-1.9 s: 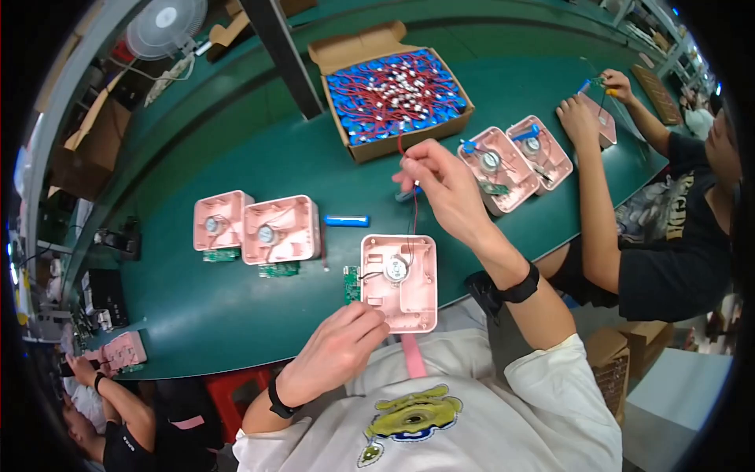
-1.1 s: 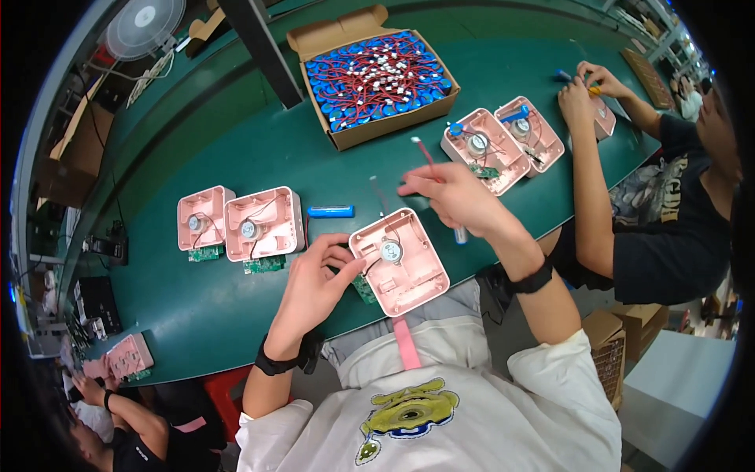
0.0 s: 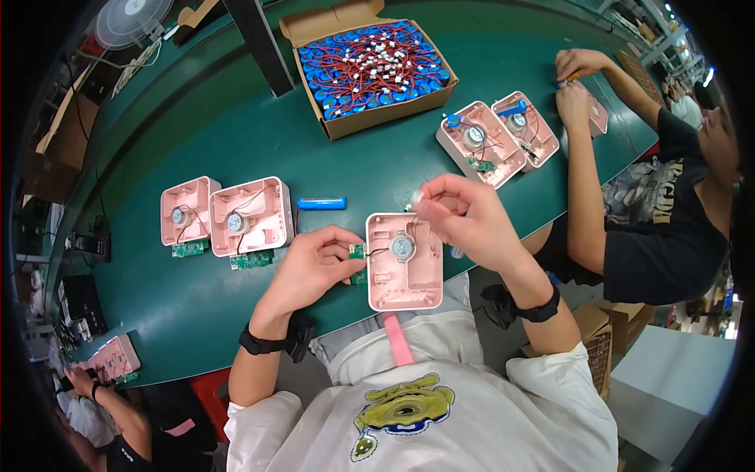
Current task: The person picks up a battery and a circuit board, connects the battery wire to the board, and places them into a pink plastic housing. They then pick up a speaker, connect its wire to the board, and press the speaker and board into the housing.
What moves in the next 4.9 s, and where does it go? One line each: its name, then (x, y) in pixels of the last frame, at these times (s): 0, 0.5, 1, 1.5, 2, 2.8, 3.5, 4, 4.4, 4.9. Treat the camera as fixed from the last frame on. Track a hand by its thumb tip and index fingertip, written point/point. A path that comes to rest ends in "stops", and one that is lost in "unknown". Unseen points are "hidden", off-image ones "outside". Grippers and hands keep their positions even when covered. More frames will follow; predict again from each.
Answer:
green circuit board: (356, 260) (369, 247) (370, 245) (370, 245) (361, 246) (365, 237) (363, 237) (361, 237) (362, 236) (374, 232)
blue battery with wire: (457, 245) hidden hidden hidden (464, 228) hidden hidden hidden hidden hidden
left hand: (361, 266)/(359, 250) (377, 262)/(369, 241) (378, 261)/(365, 245) (373, 261)/(367, 244) (372, 249)/(364, 238) (375, 250)/(368, 239) (376, 250)/(371, 239) (374, 245)/(365, 241) (371, 244)/(362, 238) (375, 242)/(367, 234)
right hand: (415, 209)/(416, 208) (394, 241)/(400, 234) (392, 244)/(400, 235) (395, 248)/(396, 234) (416, 234)/(418, 209) (393, 240)/(393, 231) (394, 233)/(390, 223) (400, 233)/(385, 208) (404, 232)/(405, 221) (398, 234)/(399, 226)

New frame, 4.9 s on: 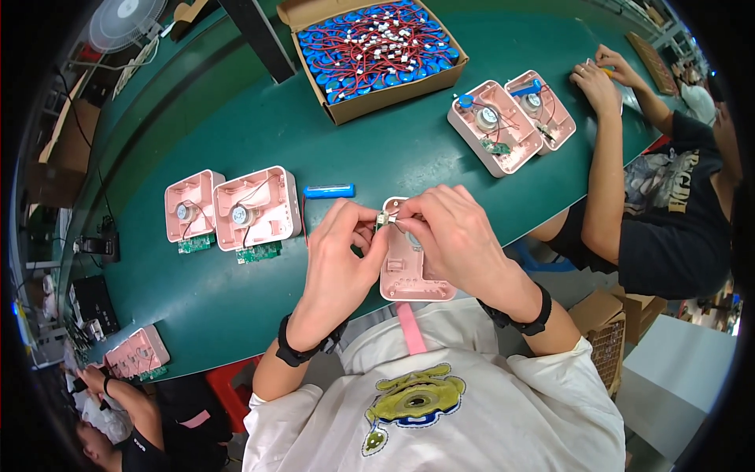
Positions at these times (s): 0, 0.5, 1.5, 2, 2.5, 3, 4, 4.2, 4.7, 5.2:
pink plastic housing with speaker: (413, 251) (413, 251) (413, 251) (413, 251) (440, 210) (467, 150) (459, 170) (452, 159) (454, 155) (471, 151)
green circuit board: (382, 222) (385, 220) (391, 221) (382, 218) (414, 239) (456, 150) hidden hidden (463, 171) (463, 171)
blue battery with wire: hidden hidden hidden hidden (464, 179) (499, 120) hidden hidden (432, 130) (449, 121)
left hand: (384, 230)/(376, 222) (384, 229)/(377, 219) (385, 230)/(385, 222) (382, 225)/(381, 214) (409, 236)/(402, 213) (298, 235)/(290, 220) (456, 190)/(464, 123) (454, 185)/(446, 131) (446, 209)/(440, 171) (321, 233)/(309, 209)
right hand: (408, 221)/(410, 213) (405, 224)/(406, 216) (411, 219)/(411, 218) (409, 219)/(409, 214) (421, 266)/(437, 192) (462, 184)/(475, 122) (502, 142)/(497, 131) (469, 120)/(466, 113) (445, 133)/(447, 122) (489, 140)/(467, 121)

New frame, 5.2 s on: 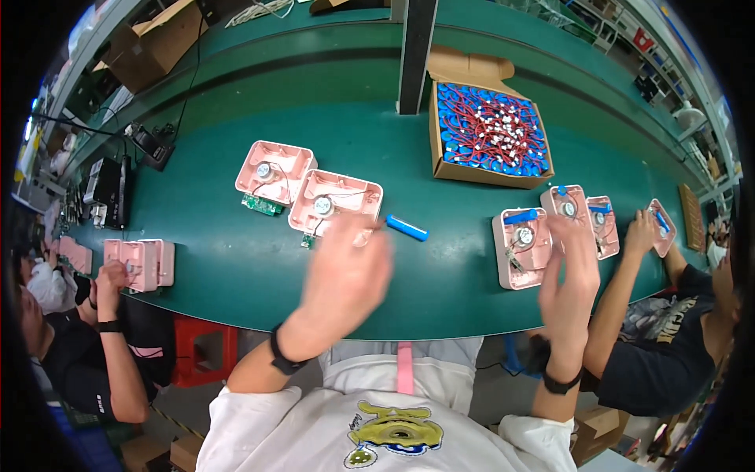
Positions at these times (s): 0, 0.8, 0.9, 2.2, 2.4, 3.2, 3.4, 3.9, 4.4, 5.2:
pink plastic housing with speaker: (335, 205) (412, 218) (413, 218) (418, 255) (422, 261) (437, 283) stops
green circuit board: (309, 241) (375, 240) (375, 236) (379, 227) (385, 226) (390, 239) (390, 240) (403, 248) (404, 253) (394, 246)
blue battery with wire: (407, 228) hidden hidden hidden hidden (471, 290) (468, 292) hidden hidden hidden
left hand: (392, 257)/(395, 233) (373, 247)/(381, 222) (375, 246)/(381, 217) (383, 228)/(385, 224) (390, 228)/(393, 225) (398, 238)/(399, 235) (398, 240)/(397, 237) (402, 255)/(399, 248) (405, 262)/(405, 253) (399, 252)/(397, 245)
right hand: (548, 244)/(541, 225) (444, 288)/(444, 279) (439, 292)/(440, 284) (441, 260)/(437, 241) (434, 268)/(427, 254) (454, 240)/(448, 234) (452, 243)/(446, 238) (426, 255)/(429, 256) (425, 257)/(426, 259) (450, 254)/(440, 242)

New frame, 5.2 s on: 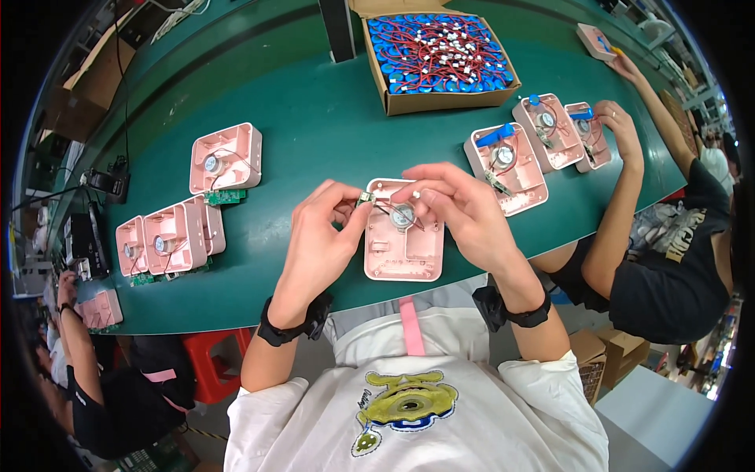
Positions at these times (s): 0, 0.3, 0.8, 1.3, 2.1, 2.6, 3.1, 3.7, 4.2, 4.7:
pink plastic housing with speaker: (405, 230) (405, 230) (405, 230) (405, 230) (405, 230) (405, 230) (405, 230) (425, 209) (476, 182) (533, 147)
green circuit board: (365, 199) (369, 198) (386, 206) (384, 211) (377, 218) (385, 254) (395, 260) (427, 244) (476, 221) (497, 203)
green circuit board: (225, 197) (225, 197) (225, 197) (225, 197) (225, 197) (225, 197) (225, 197) (225, 197) (225, 197) (273, 199)
blue battery with wire: hidden hidden hidden hidden hidden (425, 202) (414, 202) (402, 203) (476, 173) (540, 125)
left hand: (368, 205)/(365, 197) (372, 207)/(366, 198) (387, 208)/(387, 194) (390, 211)/(391, 198) (387, 215)/(390, 203) (378, 229)/(375, 218) (372, 268)/(369, 252) (386, 277)/(389, 257) (294, 210)/(292, 201) (268, 181)/(265, 170)
right hand: (424, 194)/(410, 182) (423, 198)/(418, 176) (409, 204)/(413, 178) (416, 205)/(418, 192) (428, 209)/(429, 191) (426, 212)/(428, 191) (406, 223)/(398, 203) (408, 270)/(415, 211) (466, 221)/(487, 180) (545, 163)/(562, 136)

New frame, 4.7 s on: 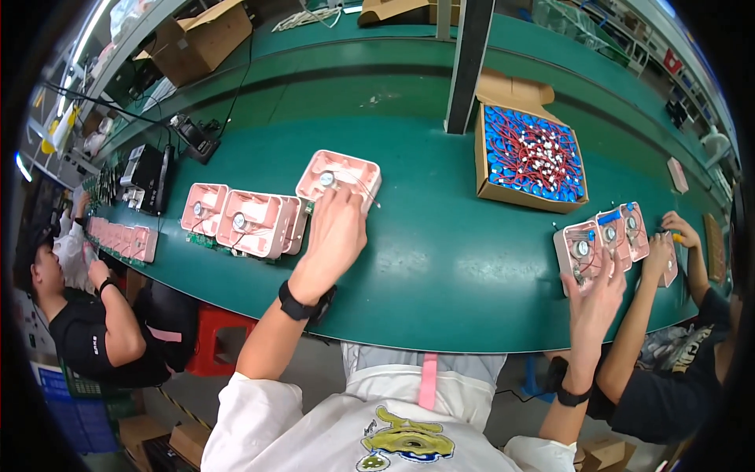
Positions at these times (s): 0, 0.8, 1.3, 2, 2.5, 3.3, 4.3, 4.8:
pink plastic housing with speaker: (339, 182) (481, 292) (493, 307) stops
green circuit board: (539, 294) (577, 274) stops
green circuit board: (365, 231) (447, 269) (450, 273) (465, 281) (466, 283) (455, 280) (449, 280) (463, 275)
blue battery with wire: hidden hidden hidden hidden hidden hidden (576, 243) (542, 259)
left hand: (356, 213)/(357, 202) (432, 276)/(444, 255) (449, 275)/(449, 265) (458, 286)/(458, 278) (457, 289)/(459, 281) (451, 283)/(452, 275) (448, 287)/(447, 275) (459, 281)/(456, 272)
right hand: (586, 270)/(606, 249) (491, 297)/(489, 290) (516, 274)/(512, 268) (476, 287)/(481, 285) (476, 288)/(480, 287) (588, 203)/(587, 199) (564, 207)/(560, 209) (551, 233)/(541, 233)

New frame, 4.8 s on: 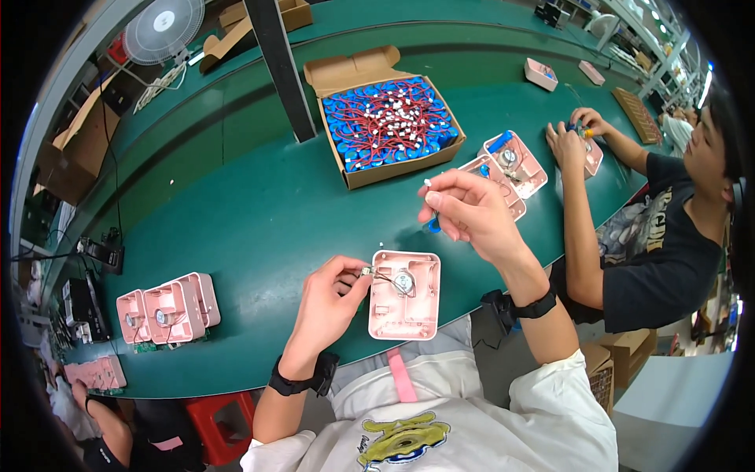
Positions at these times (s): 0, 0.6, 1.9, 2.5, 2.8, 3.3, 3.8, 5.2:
pink plastic housing with speaker: (405, 295) (405, 295) (405, 295) (405, 295) (405, 295) (407, 285) (448, 219) (479, 190)
green circuit board: (366, 274) (367, 270) (366, 265) (371, 271) (381, 305) hidden hidden (491, 206)
blue battery with wire: (435, 222) hidden (406, 243) (408, 240) (404, 259) (393, 285) (436, 210) (463, 168)
stack of pink housings: (179, 309) (179, 309) (179, 309) (179, 309) (179, 309) (179, 309) (179, 309) (335, 264)
pink plastic housing with speaker: (132, 316) (132, 316) (132, 316) (132, 316) (132, 316) (132, 316) (132, 316) (248, 251)
left hand: (369, 278)/(364, 271) (369, 277)/(366, 270) (363, 271)/(361, 261) (372, 272)/(371, 260) (373, 302)/(371, 288) (392, 345)/(405, 319) (271, 327)/(267, 308) (240, 254)/(230, 240)
right hand: (433, 193)/(424, 196) (405, 258)/(404, 257) (428, 245)/(409, 227) (414, 247)/(400, 227) (407, 270)/(393, 254) (398, 341)/(406, 280) (449, 249)/(458, 197) (358, 318)/(353, 248)

